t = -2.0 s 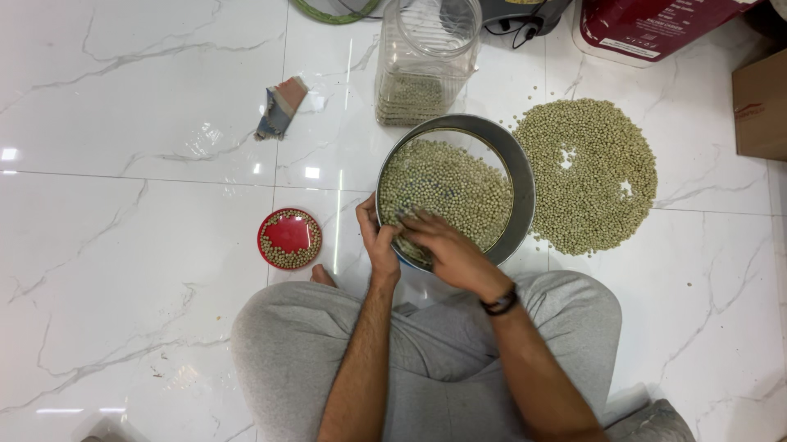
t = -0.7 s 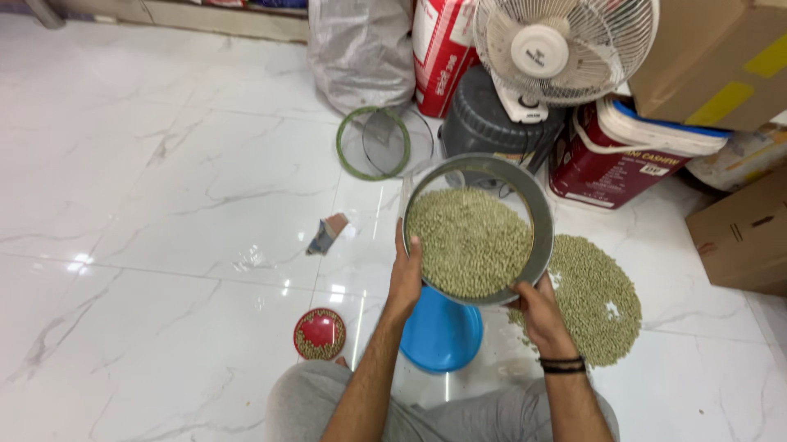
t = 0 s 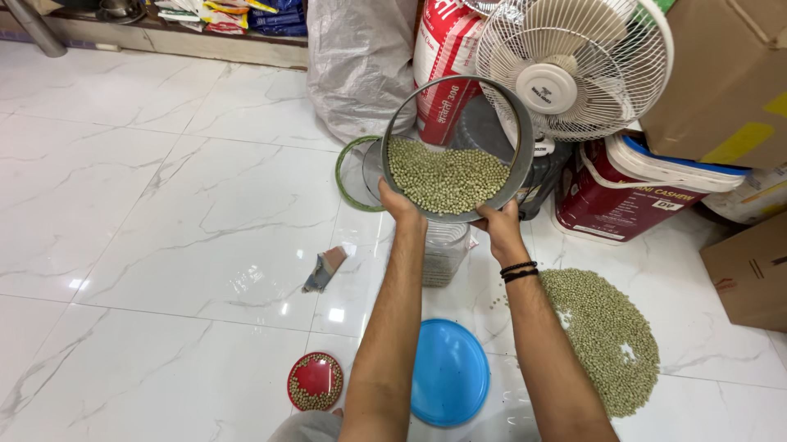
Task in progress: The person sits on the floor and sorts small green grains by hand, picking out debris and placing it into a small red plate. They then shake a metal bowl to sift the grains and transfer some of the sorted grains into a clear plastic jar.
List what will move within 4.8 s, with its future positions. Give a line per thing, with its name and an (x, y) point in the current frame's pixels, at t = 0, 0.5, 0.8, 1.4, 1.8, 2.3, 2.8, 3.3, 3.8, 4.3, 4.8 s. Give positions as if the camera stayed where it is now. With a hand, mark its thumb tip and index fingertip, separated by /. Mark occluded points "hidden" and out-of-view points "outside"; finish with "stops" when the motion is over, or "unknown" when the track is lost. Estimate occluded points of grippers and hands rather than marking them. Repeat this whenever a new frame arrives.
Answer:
round metal sieve: (457, 149) (456, 148) (456, 148) (459, 153) (455, 160) (458, 190) (465, 224) (532, 265) (469, 374) (459, 368) (459, 368)
left hand: (381, 180)/(398, 166) (383, 186)/(394, 171) (382, 188)/(391, 173) (380, 187)/(389, 163) (379, 194)/(389, 174) (385, 190)/(399, 173) (401, 197)/(414, 186) (454, 300)/(434, 274) (424, 391)/(407, 387) (418, 398)/(384, 369) (571, 402)/(565, 366)
right hand: (480, 205)/(486, 187) (477, 200)/(487, 183) (480, 204)/(490, 183) (477, 210)/(489, 184) (470, 209)/(490, 178) (474, 195)/(484, 177) (502, 200)/(504, 188) (551, 331)/(565, 309) (506, 400)/(509, 403) (522, 411)/(533, 385) (641, 408)/(698, 405)

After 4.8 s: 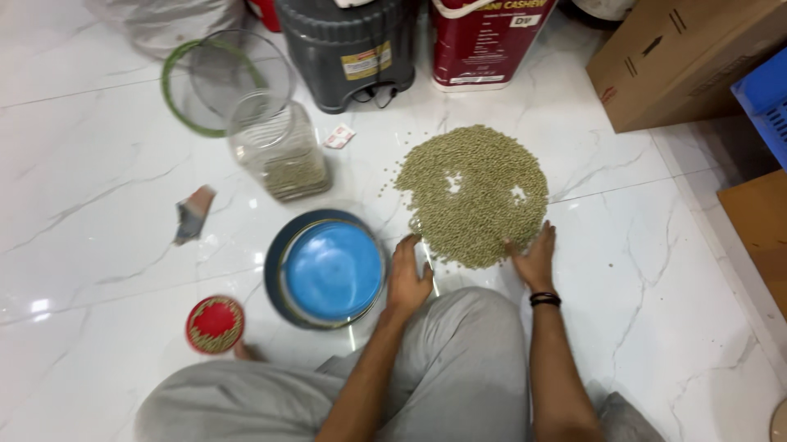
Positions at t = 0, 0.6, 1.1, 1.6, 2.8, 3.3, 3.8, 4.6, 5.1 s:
handful of green grains: hidden hidden (483, 196) (488, 202) (312, 267) (318, 266) (290, 265) stops
left hand: (427, 266)/(417, 237) (470, 201)/(452, 180) (475, 186)/(470, 175) (465, 184)/(479, 178) (318, 288)/(329, 269) (319, 276)/(307, 271) (358, 273)/(347, 254) (401, 236)/(368, 219) (430, 208)/(406, 189)
right hand: (504, 240)/(549, 220) (499, 202)/(520, 183) (494, 191)/(494, 179) (517, 185)/(503, 179) (342, 256)/(330, 246) (367, 242)/(367, 226) (372, 285)/(368, 262) (481, 287)/(462, 286) (461, 229)/(449, 216)

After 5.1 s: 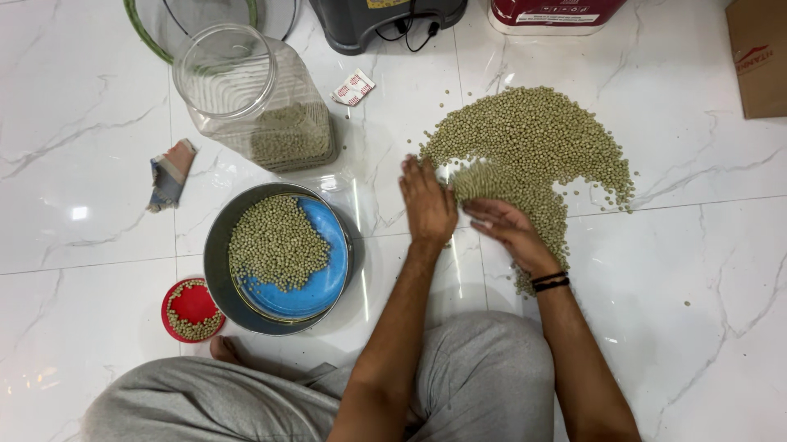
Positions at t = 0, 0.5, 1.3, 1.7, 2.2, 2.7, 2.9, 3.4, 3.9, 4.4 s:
large heap of green grains: (523, 166) (531, 169) (524, 142) (519, 161) (514, 153) (516, 149) (515, 147) (515, 143) (515, 145) (520, 148)
left hand: (450, 184)/(423, 156) (465, 251)/(418, 196) (500, 180)/(484, 142) (389, 137)/(352, 114) (397, 112)/(368, 86) (458, 83)/(447, 52) (477, 82)/(474, 53) (484, 50)/(487, 29) (510, 55)/(511, 33) (510, 80)/(523, 72)
right hand: (484, 220)/(472, 200) (522, 301)/(596, 263) (508, 198)/(557, 158) (627, 165)/(673, 148) (585, 110)/(601, 78) (561, 84)/(564, 53) (550, 72)/(545, 48) (548, 47)/(539, 26) (533, 55)/(518, 38) (597, 90)/(592, 75)

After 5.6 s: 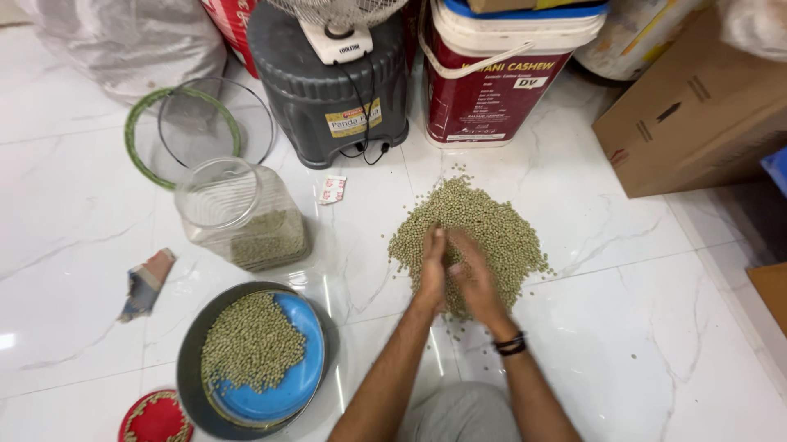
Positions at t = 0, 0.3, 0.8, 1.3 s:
left hand: (441, 228)/(441, 214) (473, 257)/(447, 223) (383, 322)/(394, 288) (125, 434)/(113, 420)
right hand: (463, 263)/(459, 232) (485, 252)/(462, 241) (417, 340)/(426, 313) (312, 404)/(344, 357)

